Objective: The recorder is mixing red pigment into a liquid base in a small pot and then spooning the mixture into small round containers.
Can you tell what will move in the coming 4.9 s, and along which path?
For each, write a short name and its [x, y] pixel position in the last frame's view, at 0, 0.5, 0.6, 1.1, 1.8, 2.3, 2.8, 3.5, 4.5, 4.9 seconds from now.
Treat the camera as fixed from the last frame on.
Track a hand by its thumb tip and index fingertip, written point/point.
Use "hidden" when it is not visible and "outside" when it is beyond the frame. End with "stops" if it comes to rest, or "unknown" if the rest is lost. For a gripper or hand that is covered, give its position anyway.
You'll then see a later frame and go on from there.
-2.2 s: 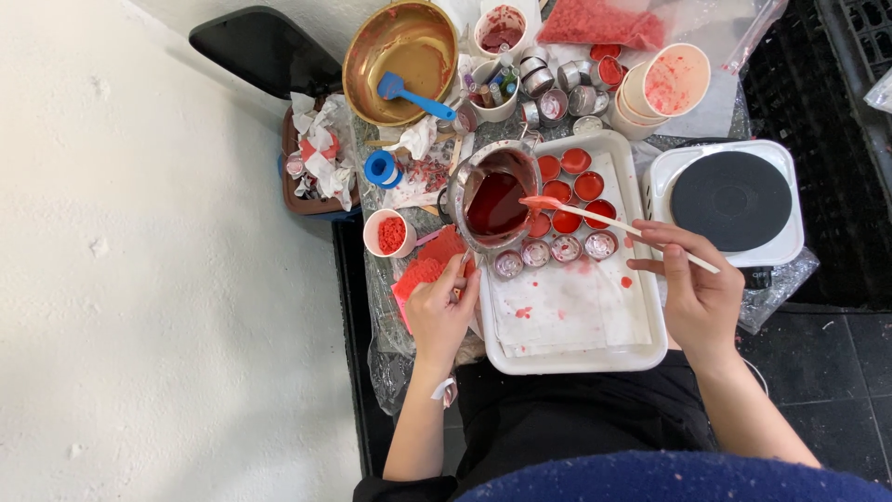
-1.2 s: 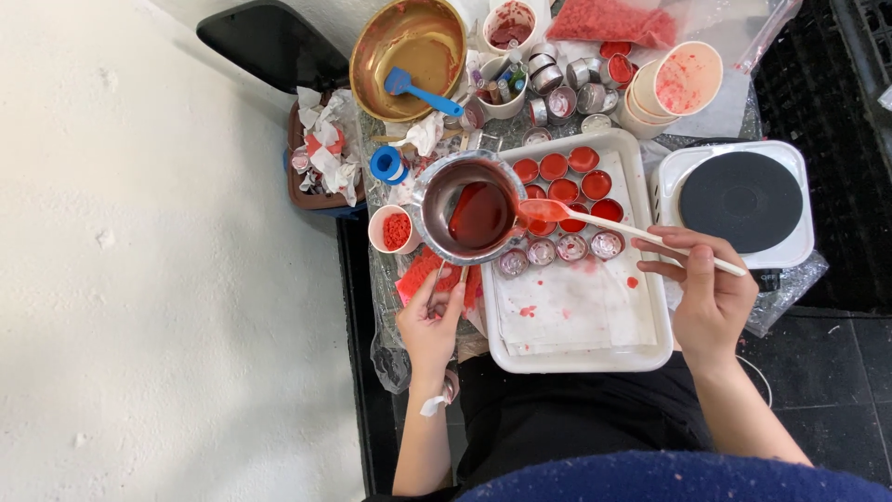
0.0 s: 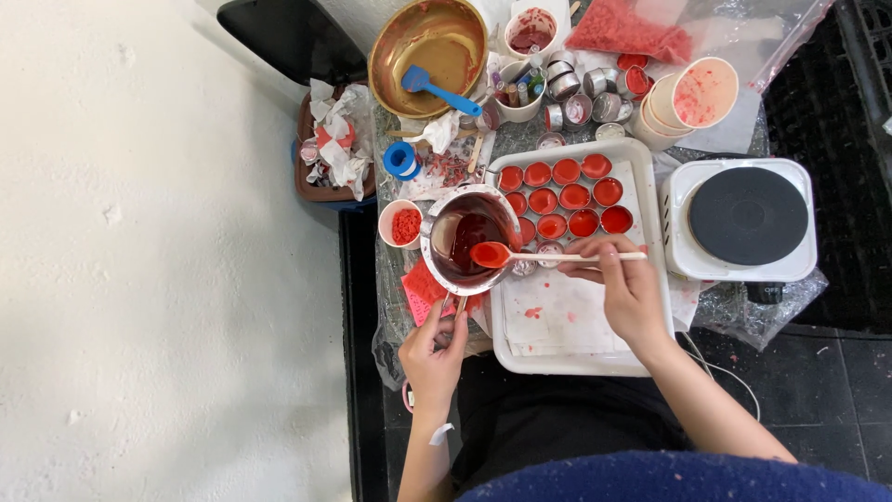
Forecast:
small steel melting pot: [470, 238] [473, 237] [474, 238] [478, 237] [481, 237] [483, 239] [484, 240] [481, 244] [473, 239] [487, 227]
long white plastic spoon: [559, 257] [598, 268] [597, 268] [596, 272] [591, 270] [590, 271] [591, 271] [590, 272] [600, 267] [597, 252]
right hand: [606, 246]/[585, 257] [647, 266]/[624, 268] [646, 269]/[624, 270] [641, 284]/[619, 282] [631, 289]/[610, 287] [633, 289]/[611, 287] [631, 290]/[610, 288] [632, 288]/[609, 288] [655, 279]/[627, 276] [642, 265]/[625, 264]

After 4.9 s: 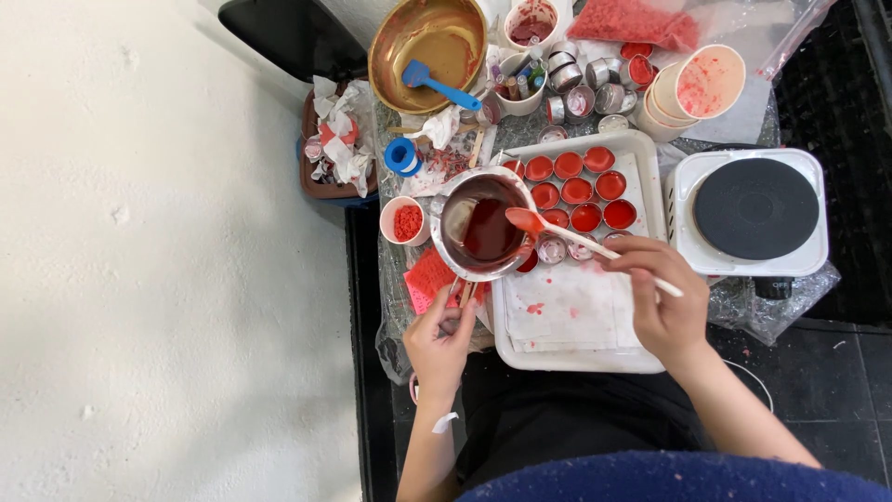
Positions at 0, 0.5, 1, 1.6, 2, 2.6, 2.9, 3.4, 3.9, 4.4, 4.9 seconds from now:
small steel melting pot: [484, 223] [497, 218] [497, 218] [503, 218] stops
long white plastic spoon: [594, 247] [592, 244] [636, 259] [636, 262] [581, 241] [626, 247] [645, 261] [636, 274] [587, 237] [615, 246] [635, 266]
left hand: [473, 302]/[455, 282] [483, 297]/[466, 277] stops
right hand: [639, 259]/[622, 258] [645, 238]/[619, 243] [696, 260]/[664, 263] [691, 273]/[666, 274] [610, 245]/[603, 244] [679, 245]/[657, 248] [700, 262]/[676, 264] [682, 288]/[666, 291] [620, 250]/[612, 247] [670, 245]/[646, 246] [687, 278]/[664, 273]

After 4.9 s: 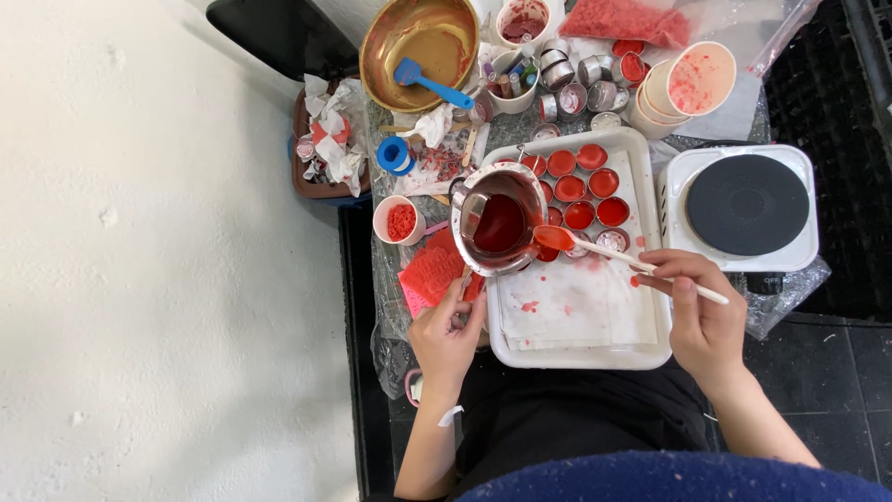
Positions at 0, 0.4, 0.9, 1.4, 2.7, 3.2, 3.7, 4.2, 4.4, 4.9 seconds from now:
small steel melting pot: [499, 218] [498, 218] [497, 218] [511, 213] [538, 209] stops
long white plastic spoon: [630, 261] [626, 271] [619, 248] [627, 245] [671, 271] [658, 271] [611, 246] [649, 257] [666, 267] [663, 277]
left hand: [485, 296]/[466, 274] [485, 297]/[466, 274] [482, 297]/[465, 276] [490, 294]/[473, 271] [509, 289]/[494, 271] stops
right hand: [681, 271]/[658, 267] [671, 290]/[656, 289] [672, 257]/[652, 255] [682, 255]/[663, 251] [722, 286]/[703, 279] [694, 296]/[686, 295] [643, 251]/[631, 249] [704, 265]/[679, 263] [719, 280]/[698, 274] [705, 298]/[693, 296]

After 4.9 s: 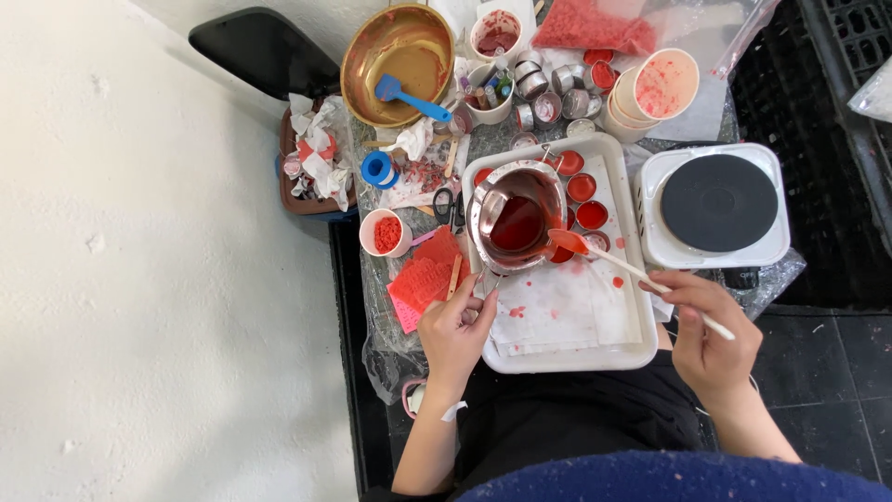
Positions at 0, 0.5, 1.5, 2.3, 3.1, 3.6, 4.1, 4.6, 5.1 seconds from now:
small steel melting pot: [519, 216] [514, 219] [511, 221] [513, 221] [512, 219] [550, 211] [560, 210] stops
long white plastic spoon: [641, 276] [635, 269] [626, 252] [633, 270] [653, 264] [659, 242] [649, 247] [688, 267] [685, 271]
left hand: [494, 296]/[480, 277] [492, 297]/[477, 279] [489, 299]/[474, 280] [492, 299]/[478, 278] [488, 296]/[473, 274] [518, 289]/[507, 269] stops
right hand: [681, 295]/[671, 293] [673, 289]/[663, 287] [686, 254]/[660, 257] [681, 289]/[660, 286] [712, 279]/[691, 273] [711, 261]/[693, 255] [715, 250]/[689, 251] [752, 280]/[724, 277] [753, 298]/[722, 286]

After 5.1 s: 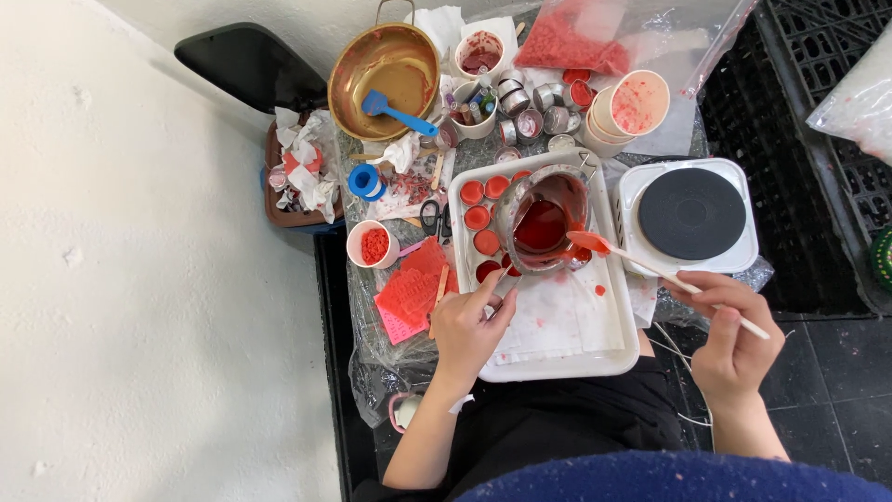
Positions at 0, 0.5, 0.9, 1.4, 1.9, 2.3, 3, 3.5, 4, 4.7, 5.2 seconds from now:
long white plastic spoon: [668, 276] [616, 257] [652, 265] [672, 280] [629, 256] [631, 263] [664, 279] [620, 252] [645, 260] [665, 280] [633, 255]
right hand: [731, 302]/[703, 291] [655, 261]/[638, 259] [719, 270]/[690, 269] [736, 302]/[710, 293] [676, 275]/[657, 273] [695, 267]/[665, 268] [723, 307]/[698, 294] [659, 273]/[642, 267] [709, 270]/[683, 269] [728, 307]/[701, 296] [679, 273]/[660, 267]

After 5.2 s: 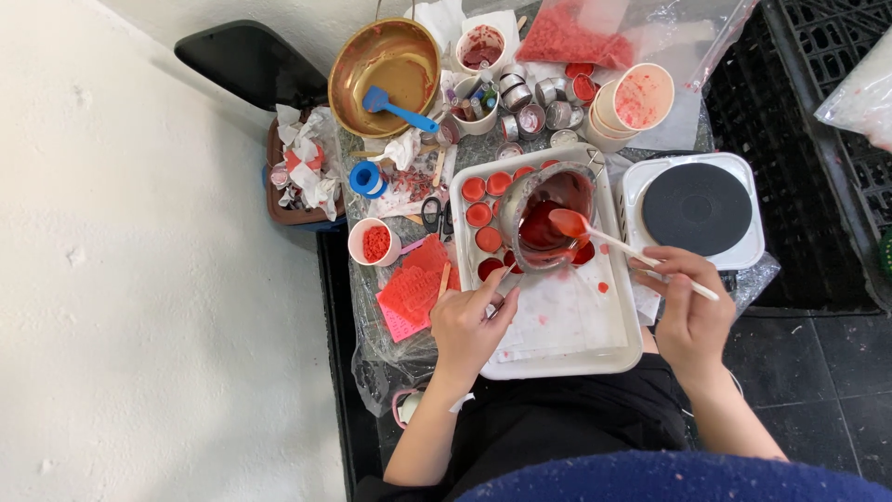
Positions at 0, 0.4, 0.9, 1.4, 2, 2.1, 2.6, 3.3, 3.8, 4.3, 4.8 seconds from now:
small steel melting pot: [548, 216] [549, 216] [545, 216] [546, 215] [535, 211] [535, 212] [509, 228] [463, 262] [463, 265] [454, 259] [447, 251]
long white plastic spoon: [633, 252] [629, 255] [673, 272] [670, 278] [679, 267] [682, 265] [631, 267] [584, 266] [582, 267] [574, 263] [583, 262]
left hand: [514, 291]/[505, 271] [514, 290]/[505, 270] [513, 289]/[504, 269] [514, 290]/[504, 268] [506, 286]/[493, 266] [505, 289]/[491, 266] [482, 309]/[465, 285] [450, 342]/[427, 315] [449, 344]/[428, 317] [443, 335]/[423, 316] [436, 326]/[420, 311]
right hand: [679, 271]/[660, 264] [690, 258]/[664, 259] [739, 285]/[713, 280] [728, 298]/[706, 290] [746, 287]/[721, 279] [749, 285]/[723, 281] [694, 265]/[679, 268] [659, 254]/[637, 261] [646, 268]/[630, 266] [626, 282]/[611, 273] [638, 278]/[622, 271]

